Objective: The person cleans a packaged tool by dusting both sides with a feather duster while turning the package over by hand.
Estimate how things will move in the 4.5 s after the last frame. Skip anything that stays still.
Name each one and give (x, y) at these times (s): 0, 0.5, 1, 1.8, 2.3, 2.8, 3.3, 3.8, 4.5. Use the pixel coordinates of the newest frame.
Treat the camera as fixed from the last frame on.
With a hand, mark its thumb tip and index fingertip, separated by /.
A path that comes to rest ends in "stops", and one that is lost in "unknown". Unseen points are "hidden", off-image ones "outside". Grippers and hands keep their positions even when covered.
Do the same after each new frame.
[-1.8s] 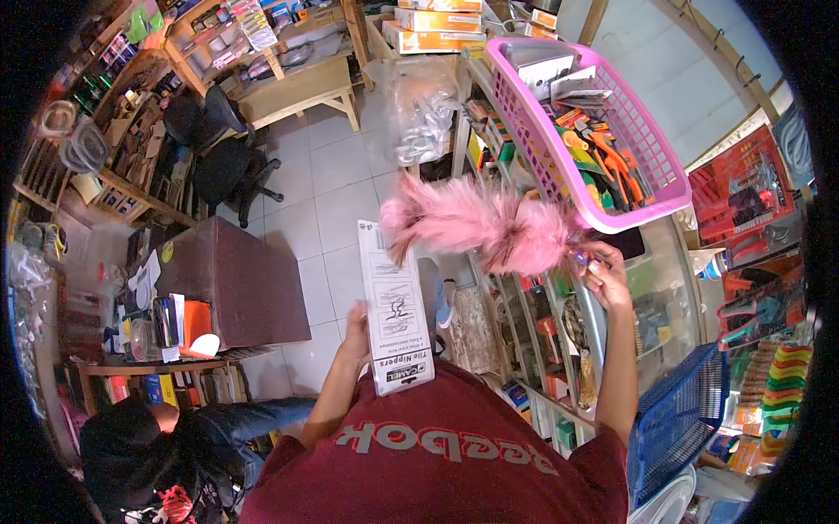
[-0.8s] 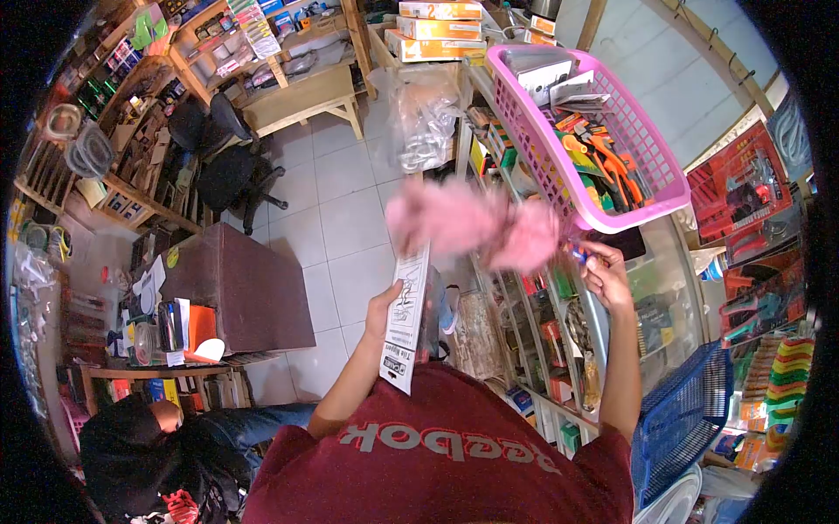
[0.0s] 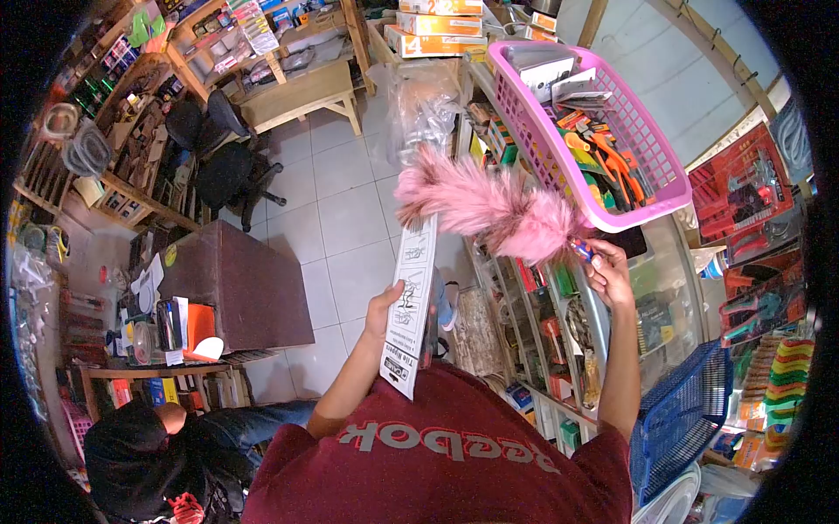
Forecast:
pink feather duster: (493, 210) (490, 211) (499, 203) (476, 291) (484, 254) (496, 229) (483, 286) (485, 231) (453, 247)
white tile nippers package: (412, 296) (408, 296) (411, 257) (417, 228) (408, 207) (389, 224) (392, 248) (369, 248) (380, 239)
left hand: (393, 278)/(419, 273) (390, 272)/(418, 270) (394, 226)/(426, 227) (398, 227)/(431, 224) (391, 211)/(425, 205) (369, 218)/(403, 198) (366, 239)/(393, 212) (369, 270)/(382, 223) (371, 249)/(387, 217)
right hand: (594, 258)/(586, 242) (591, 257)/(587, 240) (598, 260)/(591, 241) (585, 281)/(581, 263) (586, 289)/(581, 269) (588, 276)/(584, 256) (583, 294)/(576, 271) (596, 275)/(588, 252) (555, 291)/(558, 272)

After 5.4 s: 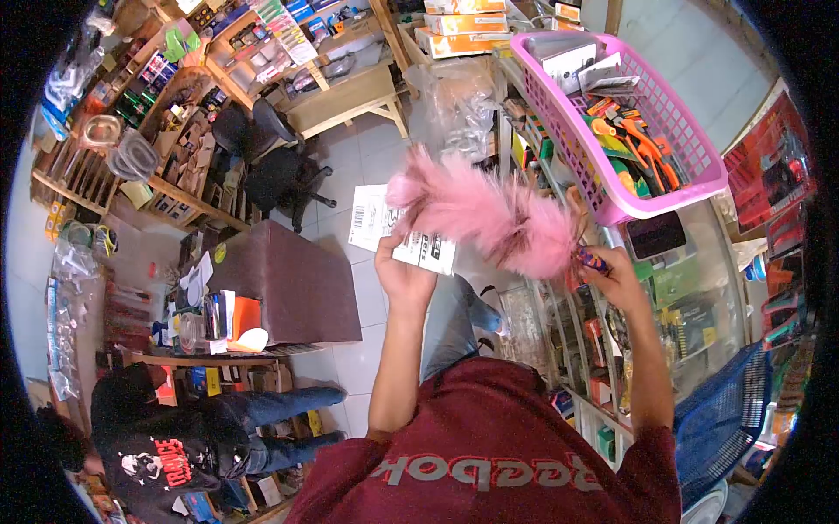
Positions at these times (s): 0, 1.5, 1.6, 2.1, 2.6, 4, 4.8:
pink feather duster: (492, 219) (492, 199) (470, 258) (477, 242) (512, 222) (502, 184) (508, 217)
white tile nippers package: (400, 231) (440, 272) (440, 278) (442, 290) (448, 290) (426, 270) (461, 294)
left hand: (395, 234)/(403, 202) (387, 253)/(440, 246) (389, 262)/(438, 254) (392, 281)/(439, 272) (396, 280)/(443, 267) (401, 277)/(431, 253) (423, 287)/(465, 277)
right hand: (582, 271)/(584, 250) (574, 266)/(586, 254) (572, 271)/(584, 258) (574, 272)/(582, 261) (614, 258)/(613, 246) (593, 259)/(594, 247) (601, 261)/(599, 250)

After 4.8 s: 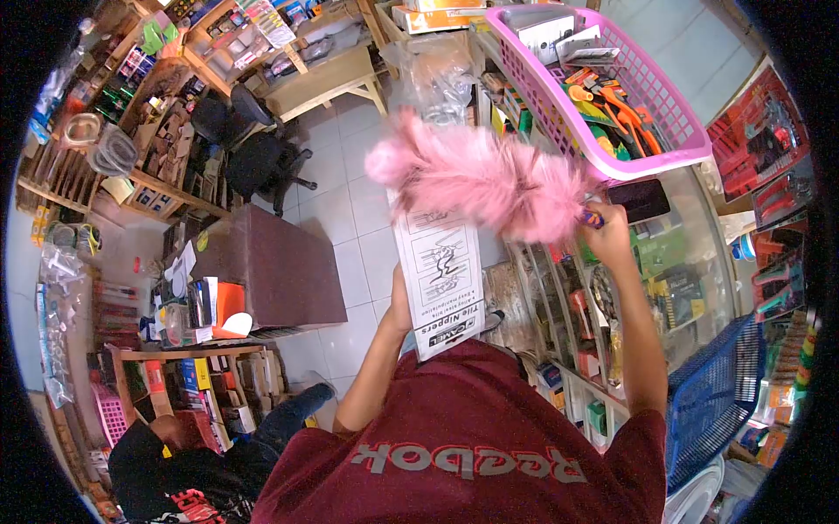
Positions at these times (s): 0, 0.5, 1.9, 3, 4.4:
pink feather duster: (485, 183) (473, 223) (480, 208) (471, 261) (486, 163)
white tile nippers package: (439, 259) (408, 240) (375, 247) (383, 202) (476, 289)
left hand: (399, 253)/(443, 242) (375, 243)/(414, 226) (326, 255)/(360, 226) (360, 197)/(389, 191) (396, 251)/(487, 216)
right hand: (583, 226)/(580, 215) (582, 229)/(581, 220) (580, 232)/(577, 219) (570, 244)/(563, 231) (582, 214)/(585, 208)

